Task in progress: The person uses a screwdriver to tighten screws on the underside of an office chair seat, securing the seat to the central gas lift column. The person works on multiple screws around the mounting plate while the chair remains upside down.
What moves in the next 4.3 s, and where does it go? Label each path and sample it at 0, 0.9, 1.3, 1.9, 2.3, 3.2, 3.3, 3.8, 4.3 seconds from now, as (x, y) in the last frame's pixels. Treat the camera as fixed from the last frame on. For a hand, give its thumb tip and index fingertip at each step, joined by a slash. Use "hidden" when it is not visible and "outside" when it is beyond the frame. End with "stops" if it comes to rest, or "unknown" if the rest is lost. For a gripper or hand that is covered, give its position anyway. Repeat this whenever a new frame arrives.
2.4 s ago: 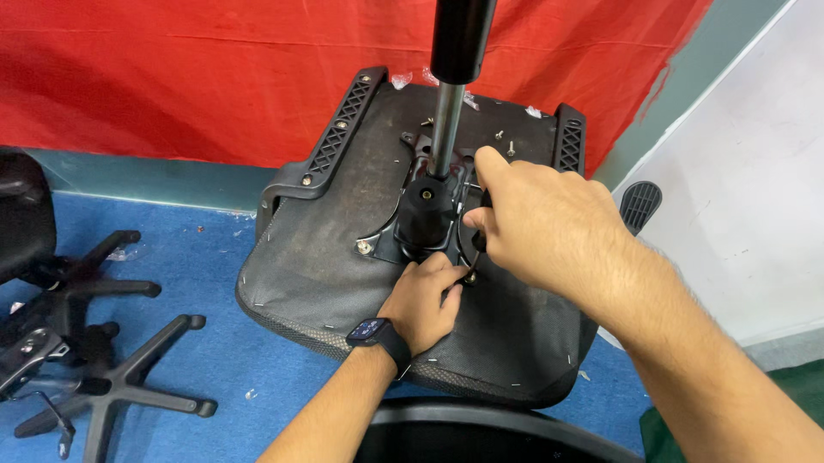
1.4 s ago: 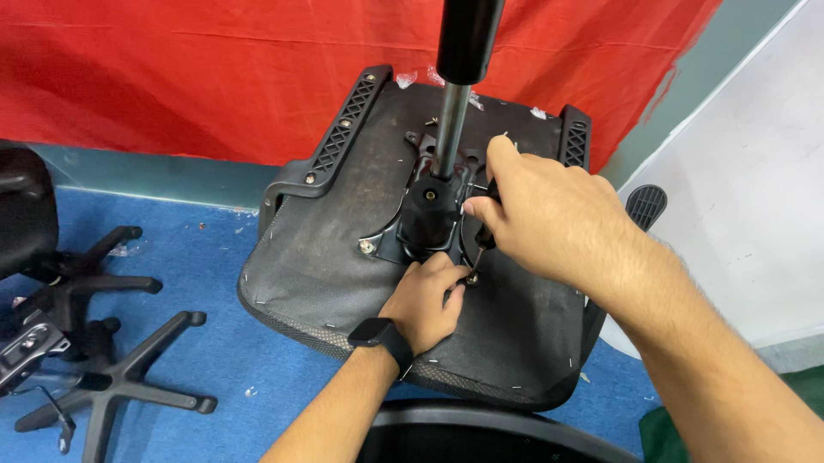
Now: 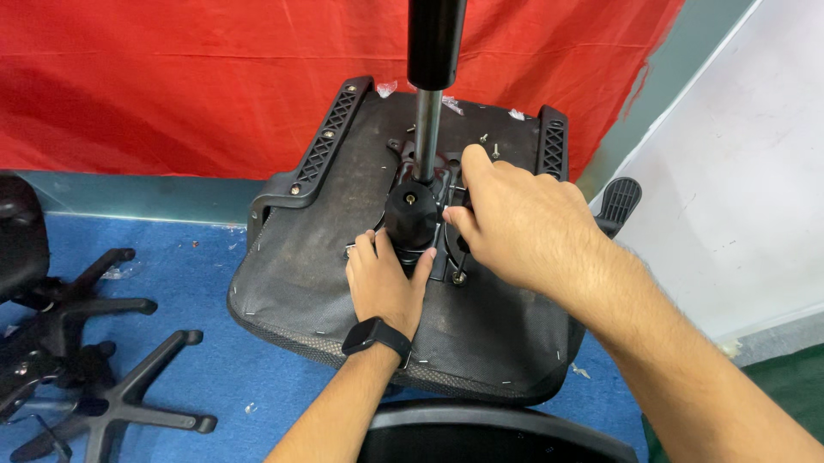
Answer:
black-handled screwdriver: (465, 240) (456, 242) (438, 220) (469, 222) (467, 230) (453, 230) (453, 230) (474, 215) (474, 221)
left hand: (432, 254)/(387, 230) (436, 236)/(388, 214) (432, 240)/(393, 210) (432, 233)/(393, 210) (432, 234)/(398, 216) (427, 235)/(384, 210) (429, 234)/(383, 206) (423, 237)/(385, 214) (458, 279)/(452, 260)
right hand: (452, 213)/(488, 190) (446, 204)/(474, 180) (442, 242)/(427, 225) (456, 202)/(487, 180) (446, 208)/(479, 170) (435, 201)/(478, 179) (438, 203)/(476, 179) (490, 204)/(472, 186) (456, 187)/(501, 173)

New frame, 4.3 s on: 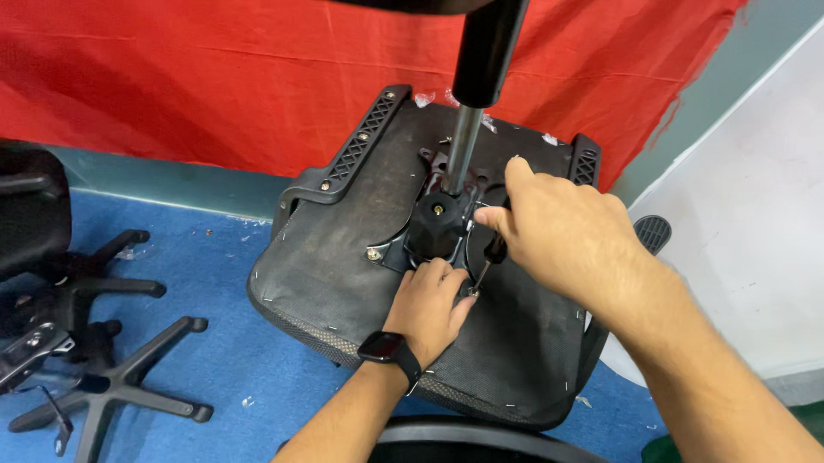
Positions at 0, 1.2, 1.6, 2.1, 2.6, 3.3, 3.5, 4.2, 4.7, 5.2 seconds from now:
right hand: (481, 212)/(528, 202) (482, 240)/(481, 228) (480, 220)/(529, 206) (473, 239)/(479, 218) (490, 230)/(513, 209) (491, 224)/(525, 203) (497, 239)/(510, 210) (466, 221)/(493, 202) (469, 231)/(472, 201) (484, 227)/(505, 207)

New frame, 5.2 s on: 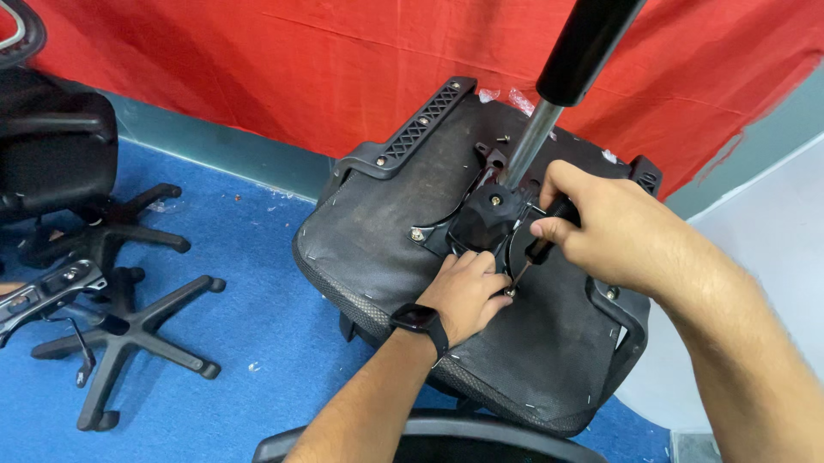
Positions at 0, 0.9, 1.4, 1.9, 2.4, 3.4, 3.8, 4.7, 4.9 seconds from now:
right hand: (531, 227)/(554, 210) (547, 258)/(535, 242) (554, 255)/(548, 233) (561, 233)/(581, 222) (558, 226)/(602, 226) (544, 225)/(598, 221) (544, 249)/(536, 228) (550, 234)/(574, 217) (562, 258)/(543, 241)

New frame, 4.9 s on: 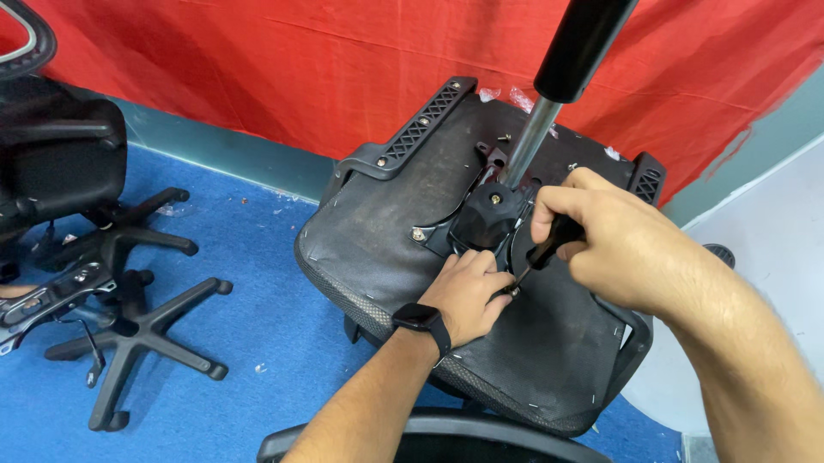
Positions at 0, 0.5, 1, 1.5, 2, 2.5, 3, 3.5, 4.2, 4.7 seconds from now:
black-handled screwdriver: (543, 252) (541, 255) (547, 247) (550, 253) (550, 251) (552, 252) (563, 253) (562, 254) (560, 257) (570, 250)
right hand: (566, 257)/(547, 240) (553, 271)/(528, 243) (535, 259)/(538, 192) (560, 236)/(604, 207) (560, 234)/(574, 225) (552, 253)/(541, 226) (565, 227)/(623, 184) (592, 229)/(619, 228) (569, 236)/(579, 222) (551, 247)/(594, 167)

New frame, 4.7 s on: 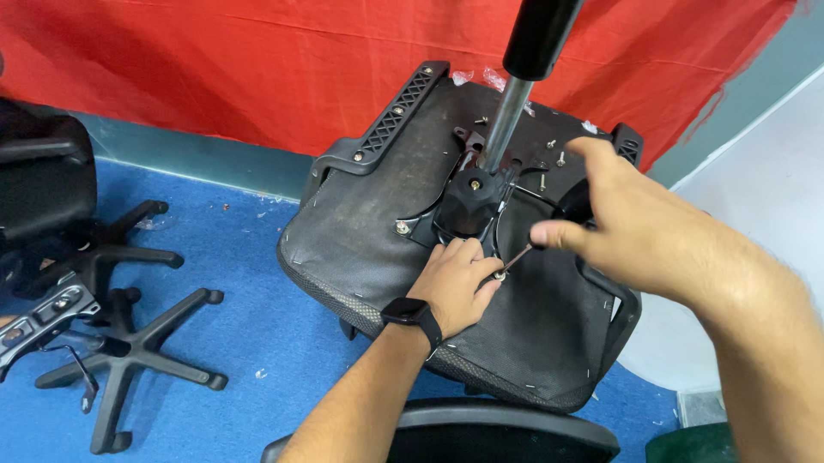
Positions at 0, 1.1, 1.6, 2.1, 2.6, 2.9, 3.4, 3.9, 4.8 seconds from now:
black-handled screwdriver: (551, 228) (544, 230) (540, 228) (543, 225) (542, 225) (546, 228) (534, 229) (535, 230) (548, 230)
right hand: (532, 227)/(568, 143) (543, 228)/(548, 184) (563, 199)/(586, 205) (550, 228)/(532, 200) (554, 229)/(526, 209) (570, 208)/(569, 197) (537, 233)/(520, 206) (515, 208)/(531, 139) (572, 199)/(606, 209)

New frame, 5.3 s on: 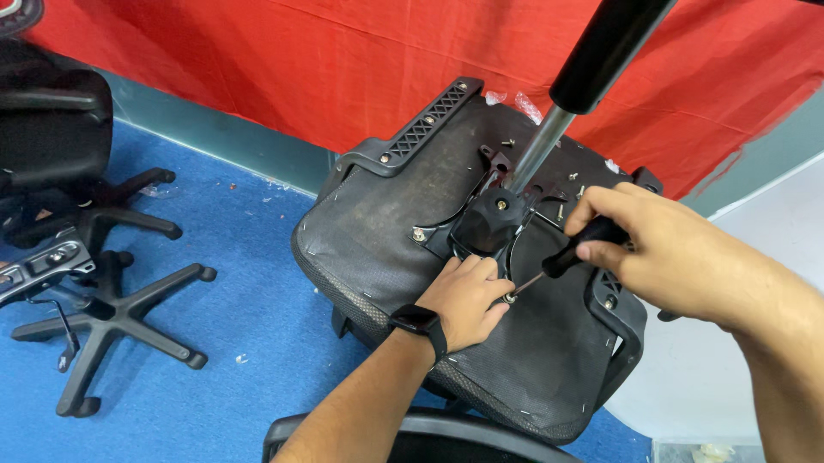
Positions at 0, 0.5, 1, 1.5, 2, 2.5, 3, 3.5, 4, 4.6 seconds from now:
right hand: (571, 252)/(566, 229) (558, 254)/(545, 225) (561, 239)/(589, 193) (567, 245)/(573, 223) (578, 235)/(604, 235) (582, 237)/(608, 242) (560, 266)/(553, 244) (535, 249)/(547, 195) (574, 237)/(613, 233) (535, 237)/(542, 222)

